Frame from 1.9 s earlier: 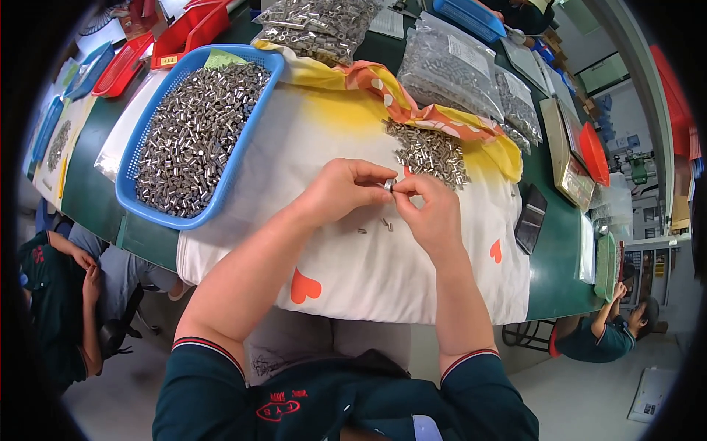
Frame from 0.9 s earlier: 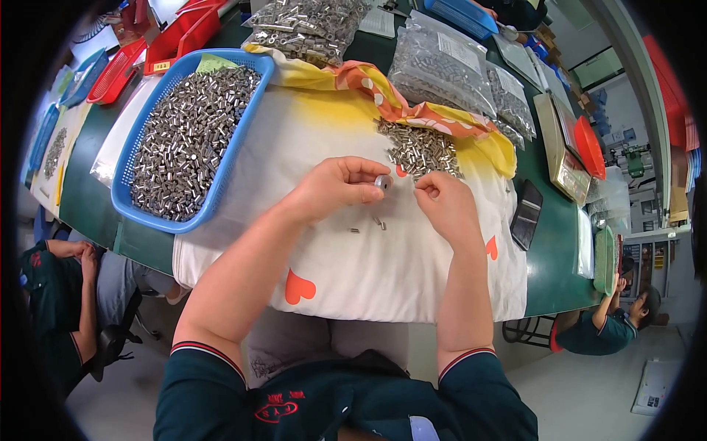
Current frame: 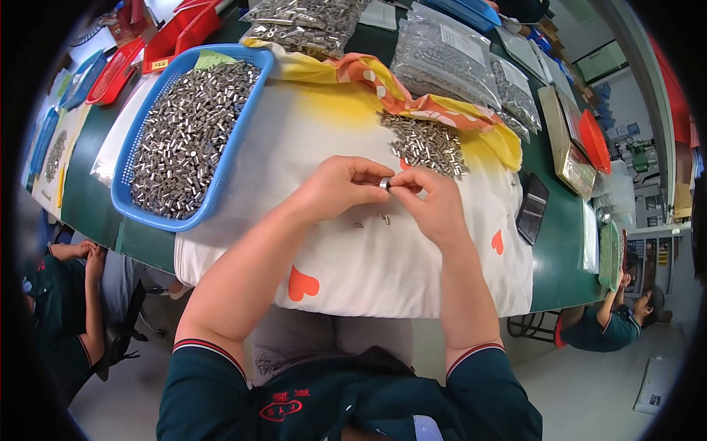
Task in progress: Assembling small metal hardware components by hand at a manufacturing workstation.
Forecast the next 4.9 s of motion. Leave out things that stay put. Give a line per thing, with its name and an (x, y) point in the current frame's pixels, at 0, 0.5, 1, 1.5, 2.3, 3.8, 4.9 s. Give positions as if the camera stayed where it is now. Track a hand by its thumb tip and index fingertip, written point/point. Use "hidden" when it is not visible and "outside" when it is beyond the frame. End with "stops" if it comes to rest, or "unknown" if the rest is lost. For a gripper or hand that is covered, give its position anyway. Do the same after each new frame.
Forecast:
right hand: (399, 191)/(398, 184) (424, 181)/(427, 180) (408, 185)/(407, 179) (398, 188)/(400, 183) (430, 174)/(431, 168) (396, 190)/(396, 184) (408, 175)/(408, 170)

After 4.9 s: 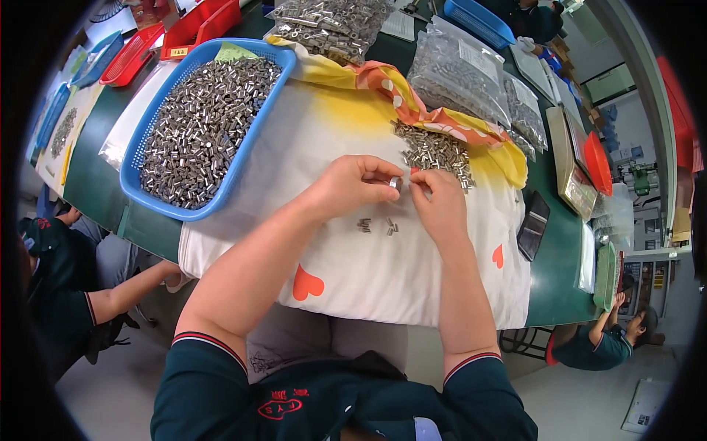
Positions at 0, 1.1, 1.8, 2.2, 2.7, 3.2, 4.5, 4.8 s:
left hand: (394, 193)/(399, 176) (394, 197)/(398, 178) (396, 202)/(399, 186) (394, 199)/(398, 182) (380, 199)/(383, 180) (383, 197)/(391, 181) (391, 199)/(396, 182) (392, 195)/(395, 179)
right hand: (416, 185)/(417, 180) (410, 195)/(409, 190) (418, 171)/(421, 160) (415, 183)/(414, 176) (395, 197)/(398, 187) (396, 196)/(403, 186) (405, 197)/(406, 191) (405, 196)/(406, 192)

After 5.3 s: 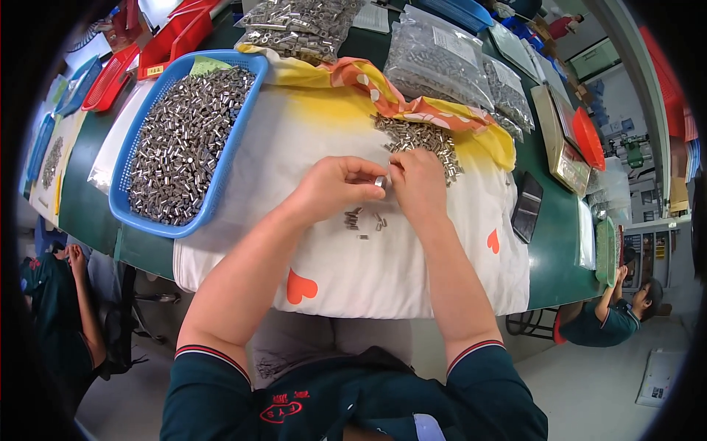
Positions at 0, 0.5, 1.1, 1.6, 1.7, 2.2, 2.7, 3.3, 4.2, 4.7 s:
right hand: (393, 168)/(396, 159) (396, 177)/(395, 170) (393, 186)/(393, 180) (402, 155)/(402, 145) (394, 147)/(394, 138) (404, 173)/(402, 167) (392, 189)/(392, 180) (395, 194)/(394, 190) (400, 187)/(400, 178) (402, 173)/(402, 166)

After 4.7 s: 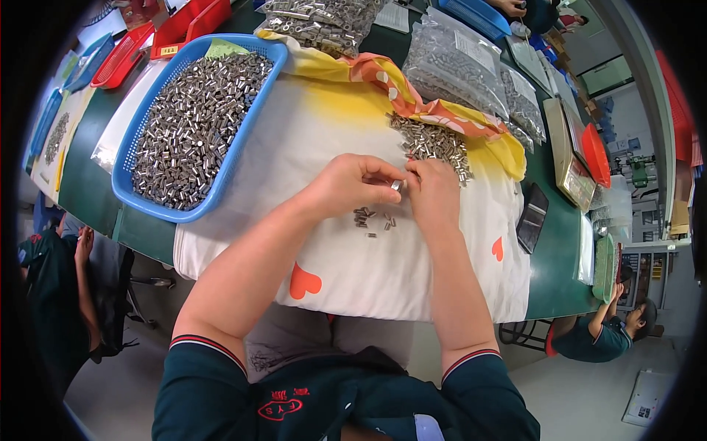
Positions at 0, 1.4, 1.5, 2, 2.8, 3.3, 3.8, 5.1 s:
round silver metal ring gauge: (398, 185) (392, 174) (391, 173) (394, 182) (391, 175) (391, 181) (391, 182) (384, 181)
left hand: (395, 196)/(401, 180) (389, 184)/(394, 167) (390, 183)/(393, 169) (392, 192)/(394, 177) (390, 186)/(392, 169) (390, 190)/(391, 174) (389, 192)/(393, 175) (380, 189)/(388, 172)
right hand: (411, 174)/(411, 167) (403, 182)/(402, 175) (401, 183)/(401, 176) (418, 163)/(418, 157) (402, 184)/(401, 177) (402, 190)/(402, 183) (401, 188)/(400, 184) (392, 182)/(393, 171)

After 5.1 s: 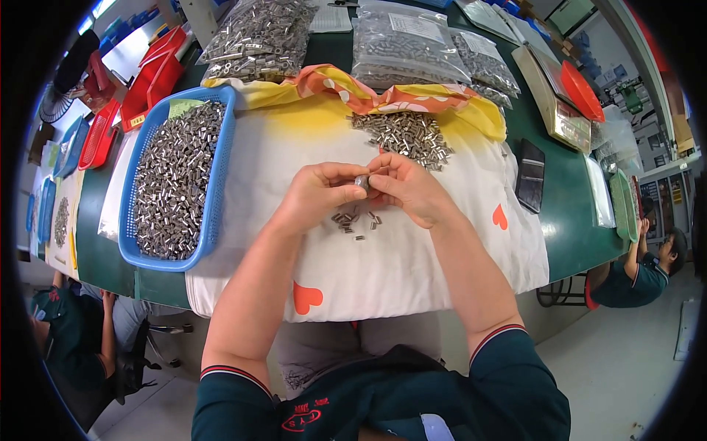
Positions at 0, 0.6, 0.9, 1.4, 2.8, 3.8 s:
left hand: (360, 192)/(366, 173) (366, 193)/(369, 175) (363, 183)/(365, 165) (357, 171)/(363, 154) (364, 186)/(364, 167) (361, 197)/(364, 177)
right hand: (369, 182)/(369, 170) (373, 185)/(369, 173) (415, 149)/(412, 144) (408, 163)/(409, 159) (376, 181)/(376, 176) (369, 187)/(369, 185)

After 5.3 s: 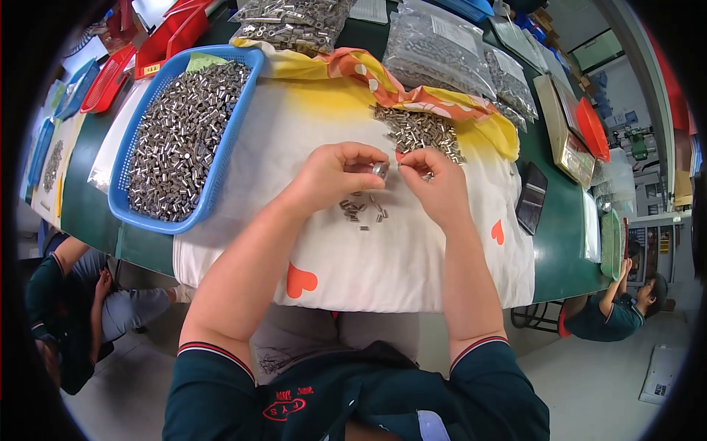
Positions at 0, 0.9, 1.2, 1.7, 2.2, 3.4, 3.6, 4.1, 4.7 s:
small silver metal sleeve: hidden hidden hidden hidden hidden (395, 161) (385, 169) (384, 172) (386, 176)
right hand: (405, 172)/(404, 167) (393, 181)/(393, 177) (387, 184)/(388, 179) (410, 161)/(413, 156) (394, 179)/(394, 173) (398, 170)/(398, 166) (390, 177)/(388, 167) (392, 179)/(393, 171) (392, 181)/(393, 176)

